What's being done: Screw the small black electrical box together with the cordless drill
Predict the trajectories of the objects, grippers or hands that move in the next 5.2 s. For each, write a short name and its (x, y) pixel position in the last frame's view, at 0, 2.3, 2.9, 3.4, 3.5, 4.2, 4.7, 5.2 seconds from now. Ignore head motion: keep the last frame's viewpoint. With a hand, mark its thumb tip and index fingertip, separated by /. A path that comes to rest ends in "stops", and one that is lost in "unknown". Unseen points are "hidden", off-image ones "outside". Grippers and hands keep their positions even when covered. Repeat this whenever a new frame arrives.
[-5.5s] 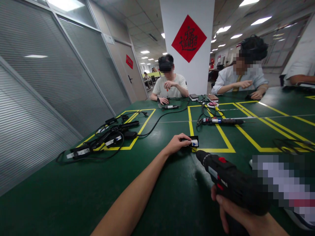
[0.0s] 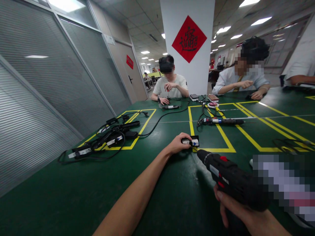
black and red cordless drill: (235, 180) hidden (213, 191) (213, 195) stops

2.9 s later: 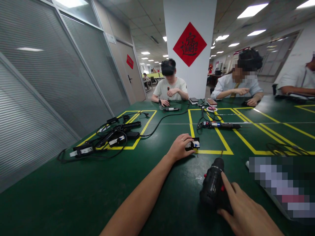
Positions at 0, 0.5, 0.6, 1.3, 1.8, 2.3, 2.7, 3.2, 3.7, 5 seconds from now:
left hand: (178, 154)/(179, 143) (176, 151)/(179, 146) (176, 151)/(178, 145) (176, 151)/(178, 146) (176, 151)/(177, 145) (175, 150)/(178, 144) (175, 151)/(176, 146) (175, 152)/(176, 146) (174, 151)/(176, 144) (178, 154)/(178, 149)
right hand: (210, 209)/(205, 177) (183, 158)/(185, 157) (182, 157)/(185, 156) (179, 157)/(180, 155) (179, 157)/(180, 155) (180, 151)/(181, 149) (177, 149)/(177, 149) stops

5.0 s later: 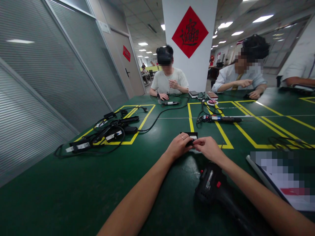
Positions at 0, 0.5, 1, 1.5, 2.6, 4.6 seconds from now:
small black plastic cap: hidden hidden (189, 141) (189, 143) hidden (122, 160)
left hand: (176, 149)/(176, 144) (177, 145)/(180, 140) (178, 145)/(180, 140) (180, 145)/(182, 142) (178, 152)/(181, 148) (161, 170)/(162, 158)
right hand: (176, 146)/(176, 146) (179, 142)/(179, 143) (177, 142)/(177, 142) (177, 142)/(178, 143) (176, 146)/(176, 146) (178, 142)/(179, 141)

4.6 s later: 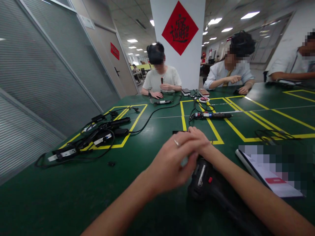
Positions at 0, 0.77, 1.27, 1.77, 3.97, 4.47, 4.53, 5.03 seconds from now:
small black electrical box: (178, 132) (171, 135) (78, 184) hidden (86, 188) (94, 180) (95, 179) (90, 188)
white electrical module with blue mark: hidden (187, 127) (186, 131) (182, 134) (85, 177) (92, 175) (94, 174) (83, 185)
left hand: (152, 171)/(153, 158) (157, 143)/(152, 136) (61, 187)/(58, 176) (93, 168)/(88, 146) (67, 179)/(67, 179) (80, 182)/(73, 171) (80, 181)/(72, 168) (82, 163)/(88, 157)
right hand: (169, 140)/(170, 139) (173, 132)/(174, 130) (172, 135)/(172, 133) (166, 139)/(165, 137) (159, 156)/(160, 153) stops

